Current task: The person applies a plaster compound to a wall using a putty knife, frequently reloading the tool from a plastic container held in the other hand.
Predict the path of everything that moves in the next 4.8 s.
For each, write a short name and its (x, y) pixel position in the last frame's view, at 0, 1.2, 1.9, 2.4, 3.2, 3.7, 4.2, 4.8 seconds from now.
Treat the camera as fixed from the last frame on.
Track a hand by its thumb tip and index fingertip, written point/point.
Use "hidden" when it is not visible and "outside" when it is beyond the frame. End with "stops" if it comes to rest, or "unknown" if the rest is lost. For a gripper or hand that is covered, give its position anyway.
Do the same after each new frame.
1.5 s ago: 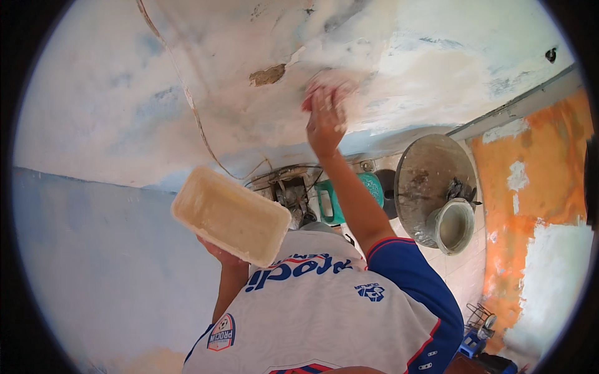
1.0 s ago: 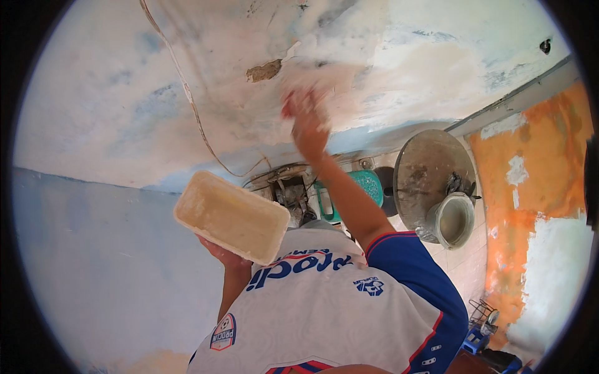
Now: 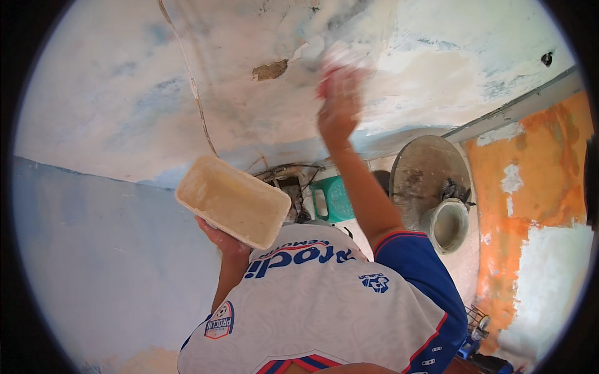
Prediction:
cream rectangular plastic container: (232, 201) (168, 224) (169, 216) (172, 218) (169, 223) (163, 223) (154, 221) (162, 226)
red plastic putty knife: (341, 73) (382, 26) (326, 60) (371, 10) (275, 134) (284, 113) (327, 98) (234, 199)
left hand: (196, 216)/(211, 190) (141, 227)/(158, 207) (143, 228)/(157, 206) (143, 227)/(159, 206) (143, 231)/(158, 212) (139, 229)/(153, 210) (138, 224)/(154, 204) (138, 223)/(152, 200)
right hand: (331, 98)/(331, 80) (369, 65)/(378, 35) (333, 83)/(332, 55) (375, 46)/(372, 12) (294, 148)/(285, 130) (291, 126)/(291, 112) (314, 113)/(326, 103) (238, 231)/(250, 212)

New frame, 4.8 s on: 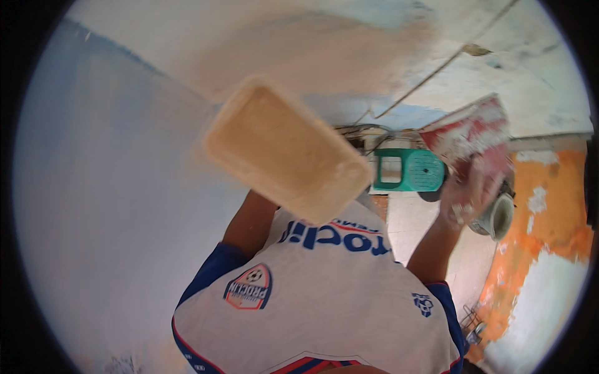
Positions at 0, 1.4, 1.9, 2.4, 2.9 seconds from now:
cream rectangular plastic container: (287, 150) (282, 148) (288, 137) (319, 147) (342, 147)
red plastic putty knife: (470, 136) (295, 160) (312, 165) (356, 154) (404, 141)
left hand: (250, 140)/(278, 115) (223, 149)/(248, 115) (227, 139)/(256, 109) (269, 131)/(298, 117) (289, 134)/(320, 117)
right hand: (472, 163)/(481, 150) (298, 168)/(289, 155) (336, 171)/(324, 158) (370, 159)/(363, 144) (417, 145)/(407, 126)

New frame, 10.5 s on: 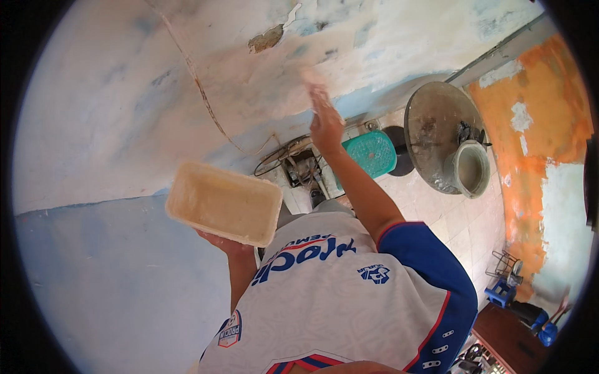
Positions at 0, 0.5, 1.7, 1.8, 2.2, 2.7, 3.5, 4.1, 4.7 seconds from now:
red plastic putty knife: (314, 84) (316, 90) (294, 63) (300, 71) (274, 81) (287, 98) (329, 58) (335, 58) (309, 74)
left hand: (193, 221)/(204, 191) (193, 223)/(202, 193) (194, 221)/(205, 190) (193, 223)/(205, 190) (195, 226)/(207, 193) (198, 225)/(209, 194) (202, 234)/(211, 205) (200, 228)/(211, 200) (194, 226)/(205, 199)
right hand: (317, 105)/(319, 88) (315, 109)/(315, 90) (295, 88)/(292, 64) (307, 99)/(308, 74) (293, 103)/(290, 80) (296, 107)/(292, 88) (315, 88)/(326, 67) (322, 76)/(334, 58) (304, 97)/(307, 78)

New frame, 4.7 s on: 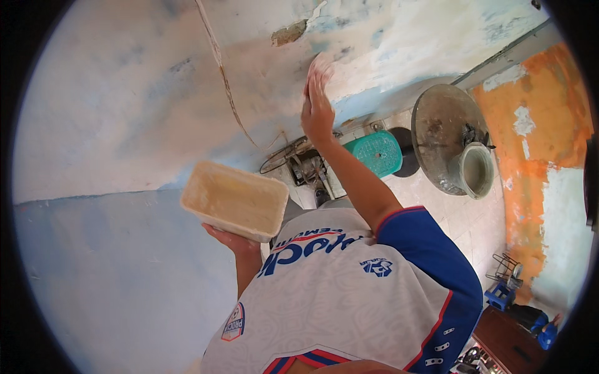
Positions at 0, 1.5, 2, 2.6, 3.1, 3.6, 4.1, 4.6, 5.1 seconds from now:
cream rectangular plastic container: (234, 200) (251, 192) (253, 208) (237, 228) (234, 216) (246, 210) (228, 201) (170, 209) hidden
red plastic putty knife: (320, 72) (333, 113) (256, 224) (238, 237) (254, 243) (275, 188) (318, 138) (311, 56) (305, 64)
left hand: (204, 223)/(214, 195) (206, 218)/(213, 183) (198, 235)/(201, 195) (184, 255)/(184, 218) (183, 248)/(188, 212) (201, 234)/(210, 197) (186, 222)/(200, 192) (138, 223)/(150, 198) unknown
right hand: (315, 95)/(318, 76) (355, 125)/(355, 102) (283, 222)/(264, 215) (256, 237)/(242, 230) (274, 237)/(254, 224) (298, 186)/(281, 165) (338, 145)/(327, 129) (288, 76)/(308, 60) (290, 82)/(305, 64)

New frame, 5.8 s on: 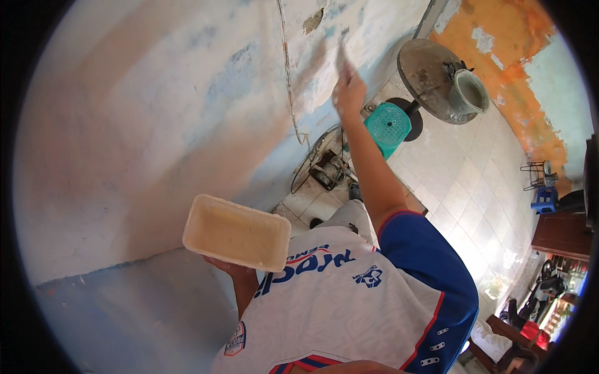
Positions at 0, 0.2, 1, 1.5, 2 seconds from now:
red plastic putty knife: (343, 56) (316, 57) (332, 44) (303, 69) (295, 79)
right hand: (336, 76)/(335, 65) (317, 76)/(317, 58) (328, 66)/(331, 52) (308, 84)/(309, 66) (304, 93)/(302, 76)

